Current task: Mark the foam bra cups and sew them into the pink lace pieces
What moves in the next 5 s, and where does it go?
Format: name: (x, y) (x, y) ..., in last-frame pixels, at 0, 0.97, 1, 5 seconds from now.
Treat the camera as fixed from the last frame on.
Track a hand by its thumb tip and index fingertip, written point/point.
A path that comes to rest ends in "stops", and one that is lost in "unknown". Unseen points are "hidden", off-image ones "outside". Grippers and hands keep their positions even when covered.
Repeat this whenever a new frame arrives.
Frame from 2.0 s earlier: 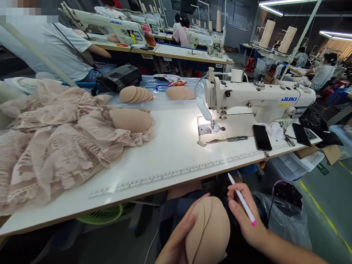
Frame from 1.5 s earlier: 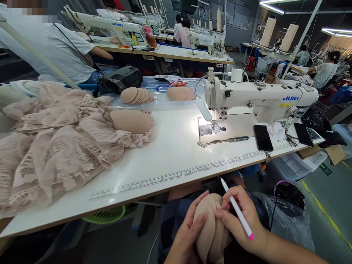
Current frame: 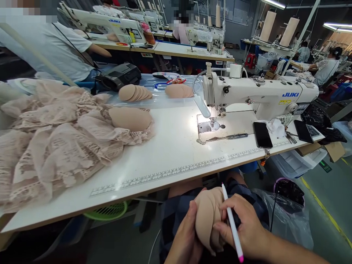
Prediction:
stack of beige foam bra cups: (210, 219) (220, 225) (219, 224) (206, 221)
white marking pen with pink end: (232, 222) (245, 197) (245, 196) (239, 198)
left hand: (196, 198)/(203, 190) (203, 199)/(216, 188) (202, 199)/(214, 187) (186, 220)/(197, 207)
right hand: (217, 226)/(221, 218) (240, 201)/(232, 189) (241, 201)/(233, 189) (233, 196)/(227, 205)

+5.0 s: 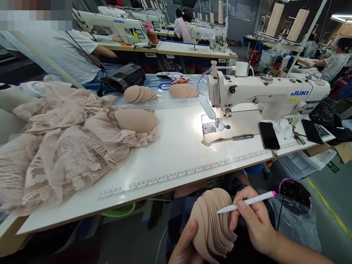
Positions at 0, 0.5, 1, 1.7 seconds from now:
white marking pen with pink end: (247, 202) (247, 205) (246, 207) (244, 210)
left hand: (193, 223)/(203, 209) (195, 218)/(202, 210) (199, 217)/(210, 212) (203, 216)/(215, 202)
right hand: (241, 201)/(235, 209) (242, 204)/(235, 211) (239, 208)/(234, 214) (235, 212)/(230, 218)

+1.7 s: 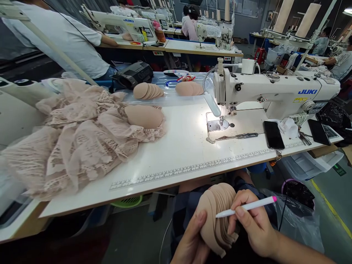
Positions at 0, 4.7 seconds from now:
stack of beige foam bra cups: (218, 218) (212, 212)
white marking pen with pink end: (246, 208) (250, 197)
left hand: (206, 211)/(218, 198) (193, 213)/(203, 195)
right hand: (238, 209)/(233, 215) (244, 192)/(241, 204)

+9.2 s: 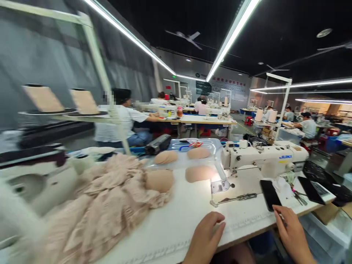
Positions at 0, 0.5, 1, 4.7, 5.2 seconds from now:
metal thread snips: (247, 197) hidden hidden hidden (255, 192)
left hand: (223, 223)/(224, 226) (181, 198)/(184, 197) (122, 185)/(107, 191) unknown
right hand: (275, 214)/(271, 208) (243, 210)/(239, 204) (188, 216)/(179, 220) (234, 206)/(236, 205) (252, 195)/(257, 203)

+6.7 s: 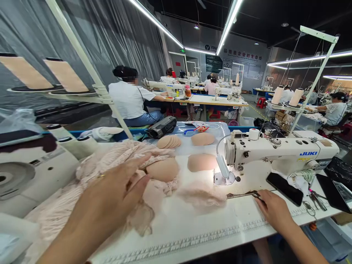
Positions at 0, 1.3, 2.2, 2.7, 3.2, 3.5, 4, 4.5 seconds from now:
metal thread snips: (256, 195) (270, 197) stops
pink lace piece: (202, 198) (207, 211) (217, 226) (217, 226) (209, 179) (209, 175) (210, 175) (214, 177)
single beige foam bra cup: hidden (200, 161) (207, 207) (207, 200) (217, 186) (221, 187) (224, 189) (221, 192)
right hand: (256, 197)/(255, 195) (221, 185)/(225, 191) (218, 192)/(221, 194) (226, 201)/(219, 200) (229, 191)/(227, 196) (235, 191)/(230, 194) stops

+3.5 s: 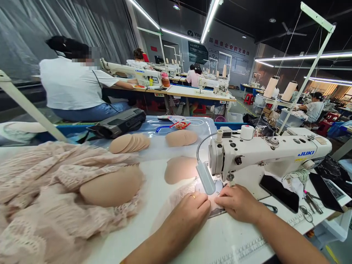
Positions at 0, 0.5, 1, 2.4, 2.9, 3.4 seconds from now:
pink lace piece: (187, 197) (188, 195) (195, 197) (189, 200) (161, 260) hidden
single beige foam bra cup: (207, 199) (210, 202) (207, 205) (204, 203) (195, 226) outside
left hand: (203, 204)/(202, 218) (209, 203)/(212, 207) (205, 196)/(208, 203) (204, 186)/(207, 194) unknown
right hand: (224, 202)/(218, 207) (225, 201)/(215, 202) (223, 201)/(218, 203) (223, 199)/(216, 200) (196, 241)/(203, 213) (230, 222)/(215, 207)

